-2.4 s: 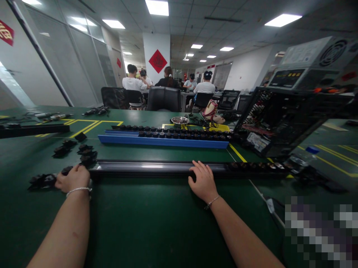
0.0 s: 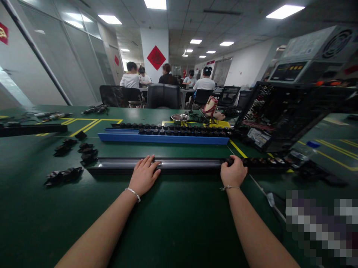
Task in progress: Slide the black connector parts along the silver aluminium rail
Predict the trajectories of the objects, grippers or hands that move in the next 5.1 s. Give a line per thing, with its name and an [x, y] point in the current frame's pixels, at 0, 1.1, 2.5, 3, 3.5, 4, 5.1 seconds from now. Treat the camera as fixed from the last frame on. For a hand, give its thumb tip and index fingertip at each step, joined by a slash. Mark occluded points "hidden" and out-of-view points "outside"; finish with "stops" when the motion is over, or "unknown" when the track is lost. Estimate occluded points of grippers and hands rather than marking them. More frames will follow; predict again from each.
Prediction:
black plastic connector with metal contacts: [230, 162] [225, 162] [213, 162] [209, 162] [207, 162] [205, 163] [197, 163]
right hand: [227, 164]/[230, 157] [221, 163]/[226, 159] [208, 163]/[214, 160] [205, 163]/[211, 160] [204, 163]/[209, 162] [204, 164]/[207, 163] [200, 167]/[201, 164]

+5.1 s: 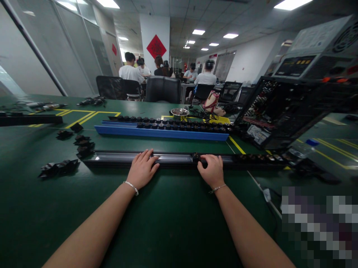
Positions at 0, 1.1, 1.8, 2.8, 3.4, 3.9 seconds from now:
black plastic connector with metal contacts: [196, 158] [190, 158] [184, 157] [184, 157] [178, 157] [176, 157]
left hand: [158, 164]/[158, 158] [158, 164]/[158, 158] [158, 164]/[158, 158] [158, 164]/[157, 154] [158, 164]/[157, 154] [166, 171]/[169, 157]
right hand: [199, 162]/[199, 159] [196, 165]/[194, 159] [192, 168]/[189, 159] [191, 170]/[188, 159] [186, 172]/[182, 159] [184, 174]/[180, 158]

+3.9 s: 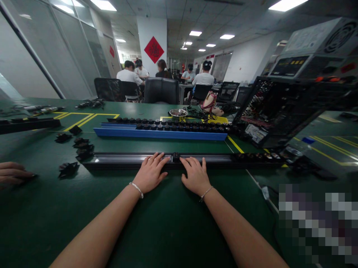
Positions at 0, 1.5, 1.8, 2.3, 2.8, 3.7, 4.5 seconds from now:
black plastic connector with metal contacts: [176, 157] [168, 157] [163, 156] [161, 156] stops
left hand: [166, 172]/[169, 158] [176, 169]/[174, 157] [171, 167]/[169, 157] [169, 166]/[168, 157] [162, 160]/[162, 152] [158, 158]/[154, 153] [159, 158]/[155, 153]
right hand: [184, 174]/[180, 159] [190, 169]/[188, 158] [191, 169]/[189, 160] [191, 168]/[189, 159] [190, 164]/[190, 159] stops

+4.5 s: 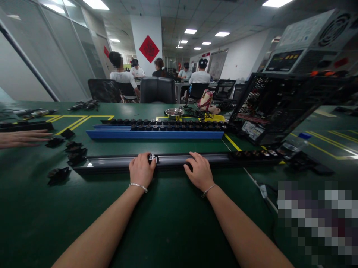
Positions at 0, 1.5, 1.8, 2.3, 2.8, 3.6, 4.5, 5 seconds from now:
black plastic connector with metal contacts: [153, 158] [143, 158] [137, 158] [133, 158] [127, 158] [121, 158] [119, 158] [117, 158]
left hand: [154, 159]/[150, 154] [146, 159]/[140, 152] [140, 158]/[135, 152] [136, 158]/[131, 152] [131, 156]/[125, 152] [126, 156]/[119, 152] [125, 156]/[116, 153] [125, 157]/[114, 154]

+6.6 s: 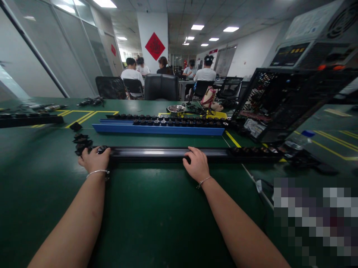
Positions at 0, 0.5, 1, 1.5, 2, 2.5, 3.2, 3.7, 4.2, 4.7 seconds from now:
black plastic connector with metal contacts: [102, 150] [98, 150] [93, 150] [93, 151] [91, 151] [90, 151] [89, 150] [85, 149] [75, 152] [67, 157]
left hand: [109, 146]/[100, 148] [106, 147]/[97, 147] [102, 147]/[94, 147] [101, 148]/[91, 147] [101, 147]/[88, 146] [101, 148]/[88, 148] [98, 148]/[85, 149] [95, 149]/[81, 150] [84, 150]/[71, 152] [77, 154]/[64, 157]

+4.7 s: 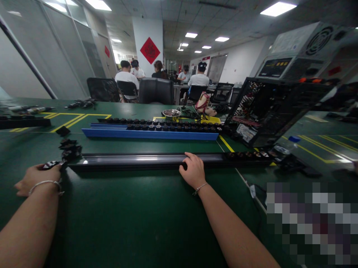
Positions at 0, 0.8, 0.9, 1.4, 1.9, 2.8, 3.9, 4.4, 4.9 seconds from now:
black plastic connector: [225, 156] [225, 156] [225, 156] [230, 156] [229, 157] [224, 157] [214, 157] [207, 156] [202, 157]
left hand: [63, 162]/[48, 165] [150, 163]/[149, 151] [151, 163]/[148, 153] [149, 167]/[148, 157] [147, 169]/[149, 158] stops
right hand: [182, 166]/[182, 164] [209, 153]/[211, 147] [220, 153]/[227, 147] [226, 157]/[232, 150] [225, 157]/[229, 151] [220, 157]/[226, 153] [210, 157]/[216, 153] [205, 157]/[210, 152] [199, 157]/[204, 152]

